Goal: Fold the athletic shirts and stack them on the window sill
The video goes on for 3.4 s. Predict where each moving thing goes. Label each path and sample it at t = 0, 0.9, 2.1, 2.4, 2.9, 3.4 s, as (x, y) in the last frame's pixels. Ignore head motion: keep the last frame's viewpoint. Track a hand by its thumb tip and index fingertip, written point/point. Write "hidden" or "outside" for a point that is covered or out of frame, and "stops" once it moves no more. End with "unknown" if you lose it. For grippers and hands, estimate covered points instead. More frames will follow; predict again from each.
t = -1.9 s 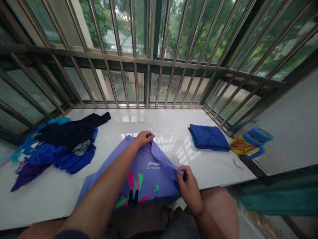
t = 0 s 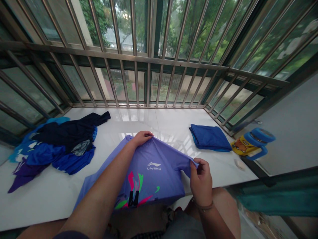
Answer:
lavender athletic shirt: (145, 173) (140, 174) (132, 175) stops
left hand: (152, 138)/(153, 137) (153, 139)/(153, 137) (174, 174)/(174, 162) (171, 170)/(174, 165) (170, 170)/(174, 166) (175, 181)/(175, 176)
right hand: (192, 162)/(194, 161) (151, 199)/(149, 197) (185, 170)/(184, 173) (181, 173)/(181, 176) (176, 180)/(178, 176) (177, 181)/(173, 170)

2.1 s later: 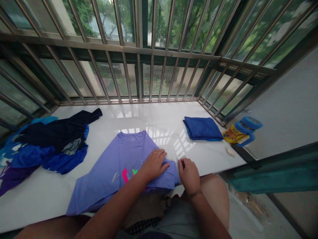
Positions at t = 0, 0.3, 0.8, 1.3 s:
left hand: (169, 166)/(169, 155) (166, 162)/(169, 157) (166, 162)/(169, 158) (170, 172)/(170, 167)
right hand: (180, 161)/(179, 164) (175, 164)/(176, 167) (171, 171)/(173, 168) (172, 172)/(168, 162)

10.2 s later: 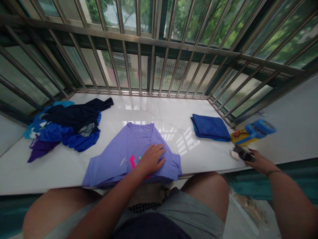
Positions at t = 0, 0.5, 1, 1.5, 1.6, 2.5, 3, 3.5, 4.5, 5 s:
lavender athletic shirt: (134, 156) (134, 156) (141, 156) (140, 153) (141, 149) (140, 158) (142, 157) (142, 152) (140, 157) (146, 156)
left hand: (164, 159)/(166, 151) (150, 146)/(155, 140) (131, 125)/(128, 124) (132, 118)/(128, 117) (133, 110)/(129, 110) (124, 152)/(126, 150) (120, 135)/(117, 130) (121, 125)/(119, 124) (111, 154)/(114, 152) (121, 159)/(124, 150)
right hand: (247, 158)/(247, 152) (188, 150)/(186, 146) (155, 125)/(156, 125) (153, 116)/(155, 116) (155, 109)/(157, 109) (158, 152)/(157, 148) (165, 136)/(167, 129) (165, 124)/(166, 123) (171, 162)/(165, 158) (177, 154)/(170, 147)

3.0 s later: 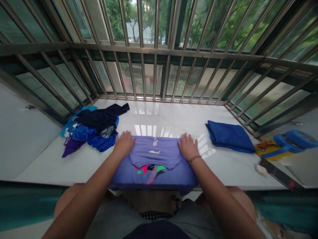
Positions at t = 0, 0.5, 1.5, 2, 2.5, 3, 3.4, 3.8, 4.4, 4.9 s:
lavender athletic shirt: (155, 163) (155, 158) (153, 163) (159, 162) (163, 160) stops
left hand: (134, 140)/(132, 134) (136, 130)/(134, 129) (127, 158)/(129, 155) (136, 163)/(138, 155) (130, 156)/(128, 149) (130, 156)/(128, 150) (130, 156)/(128, 150) (130, 156)/(129, 150) (131, 143)/(127, 146) (134, 142)/(130, 145)
right hand: (178, 143)/(181, 136) (179, 130)/(179, 130) (185, 172)/(179, 166) (191, 163)/(184, 155) (191, 165)/(189, 155) (191, 166)/(192, 157) (193, 166)/(194, 157) (193, 166)/(194, 157) (199, 151)/(203, 149) (201, 146)/(199, 149)

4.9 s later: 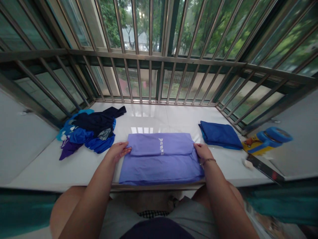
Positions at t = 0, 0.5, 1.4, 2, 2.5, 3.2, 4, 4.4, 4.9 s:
lavender athletic shirt: (160, 158) (161, 158) (162, 148) (164, 146) (164, 147) (162, 141) (162, 155) stops
left hand: (131, 143)/(128, 145) (131, 147)/(127, 150) (137, 130)/(136, 129) (129, 159)/(135, 155) (138, 142)/(137, 137) (126, 151)/(131, 149) (134, 148)/(130, 145) (131, 149)/(129, 150) (131, 146)/(128, 150)
right hand: (195, 144)/(193, 147) (193, 145)/(194, 149) (189, 130)/(186, 129) (201, 155)/(193, 149) (192, 139)/(188, 134) (201, 152)/(194, 148) (188, 150)/(188, 147) (191, 151)/(191, 150) (195, 150)/(195, 148)

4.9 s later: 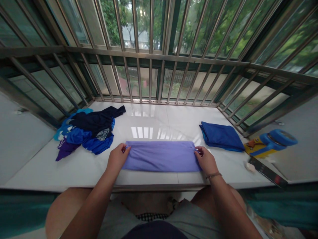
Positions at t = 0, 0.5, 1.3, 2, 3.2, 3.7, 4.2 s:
lavender athletic shirt: (160, 156) (159, 155) (172, 157) (157, 157) (169, 155) (202, 129) (221, 134)
left hand: (129, 147)/(127, 151) (127, 149)/(122, 148) (133, 157)/(132, 156) (135, 147)/(137, 152) (138, 161)/(138, 162) stops
right hand: (195, 151)/(195, 149) (193, 148)/(194, 145) (208, 151)/(210, 153) (140, 154)/(139, 155) (181, 148)/(181, 147) (212, 125)/(212, 122) (242, 129)/(248, 126)

